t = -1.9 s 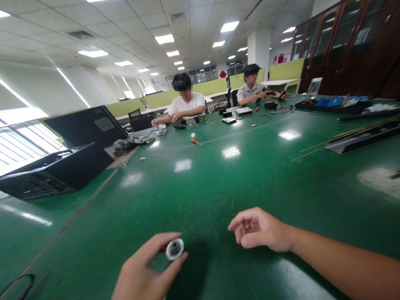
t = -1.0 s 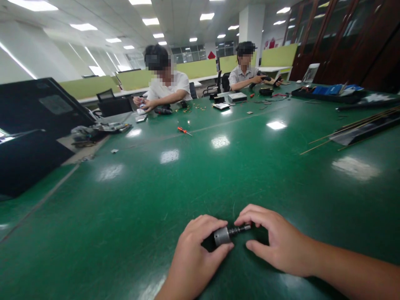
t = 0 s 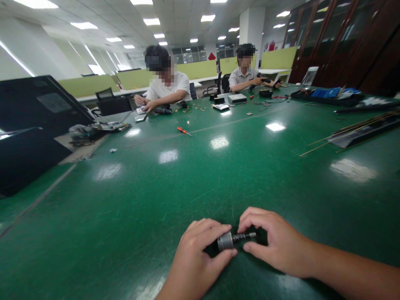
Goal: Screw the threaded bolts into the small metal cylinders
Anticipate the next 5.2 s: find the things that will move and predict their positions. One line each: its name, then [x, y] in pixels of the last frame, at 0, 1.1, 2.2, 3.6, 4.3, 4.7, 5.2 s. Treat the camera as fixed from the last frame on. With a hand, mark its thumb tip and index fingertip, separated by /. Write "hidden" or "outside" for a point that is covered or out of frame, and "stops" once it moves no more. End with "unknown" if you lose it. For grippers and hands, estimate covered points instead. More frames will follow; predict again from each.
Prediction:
right hand: [248, 245]/[241, 239] [248, 245]/[245, 241] [247, 245]/[243, 242] [245, 245]/[243, 244] [244, 236]/[246, 243] [243, 235]/[248, 245] [243, 232]/[252, 248]

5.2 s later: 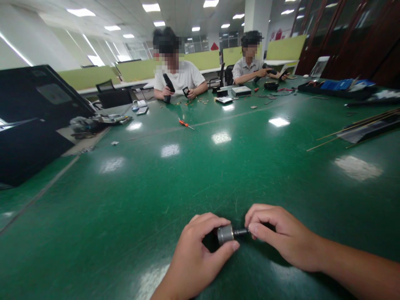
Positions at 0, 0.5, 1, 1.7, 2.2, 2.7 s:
small metal cylinder with shaft: [226, 234] [227, 234] [227, 234] [228, 234] [226, 235] [220, 228]
small metal coil spring: hidden hidden hidden [249, 232] [249, 232] [263, 208]
left hand: [236, 243]/[234, 229] [236, 243]/[234, 229] [236, 245]/[234, 229] [236, 245]/[234, 229] [235, 245]/[235, 227] [226, 235]/[225, 224]
right hand: [247, 227]/[255, 242] [247, 229]/[254, 242] [247, 235]/[255, 244] [248, 236]/[253, 243] [250, 234]/[257, 244] [261, 200]/[271, 226]

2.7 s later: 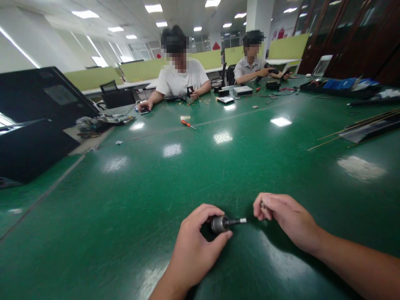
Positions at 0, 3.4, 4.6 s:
small metal cylinder with shaft: hidden outside [233, 225]
left hand: [227, 232]/[225, 220] [170, 287]/[161, 262] [240, 233]/[238, 220]
right hand: [261, 198]/[270, 223] [269, 281]/[244, 250] [248, 229]/[245, 232]

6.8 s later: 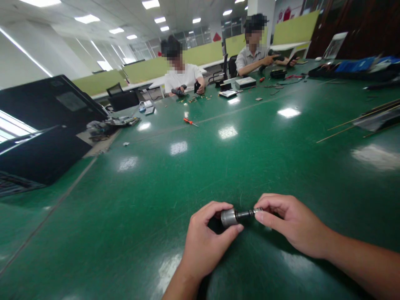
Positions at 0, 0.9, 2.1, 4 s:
small metal coil spring: [255, 212] [254, 214] [256, 212] [257, 248]
right hand: [254, 214]/[256, 223] [254, 218]/[256, 226] [254, 214]/[258, 225] [264, 253]/[253, 248]

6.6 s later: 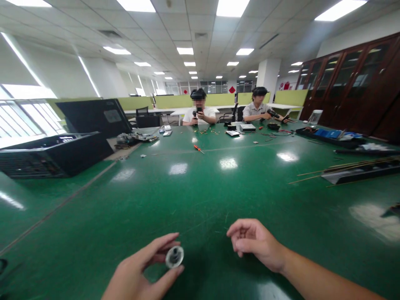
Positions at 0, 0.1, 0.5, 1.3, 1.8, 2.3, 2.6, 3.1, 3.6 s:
small metal cylinder with shaft: [174, 256] [204, 231] [224, 224] [227, 225] [227, 225] [226, 225] stops
left hand: [180, 266]/[177, 239] [206, 241]/[208, 228] [228, 233]/[231, 222] [229, 231]/[232, 223] [230, 231]/[232, 222] [229, 231]/[231, 222] [228, 229]/[231, 220] stops
right hand: [236, 248]/[229, 238] [237, 229]/[233, 217] [238, 231]/[233, 205] [235, 230]/[231, 228] [235, 231]/[232, 230] [234, 230]/[233, 230] [234, 226]/[233, 229] stops

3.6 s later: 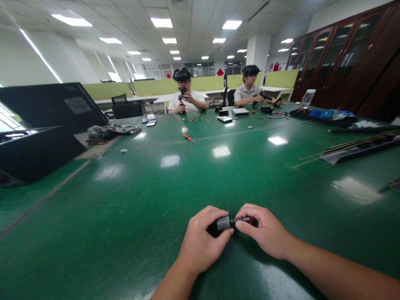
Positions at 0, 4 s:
right hand: [236, 224]/[236, 228] [236, 278]/[226, 279]

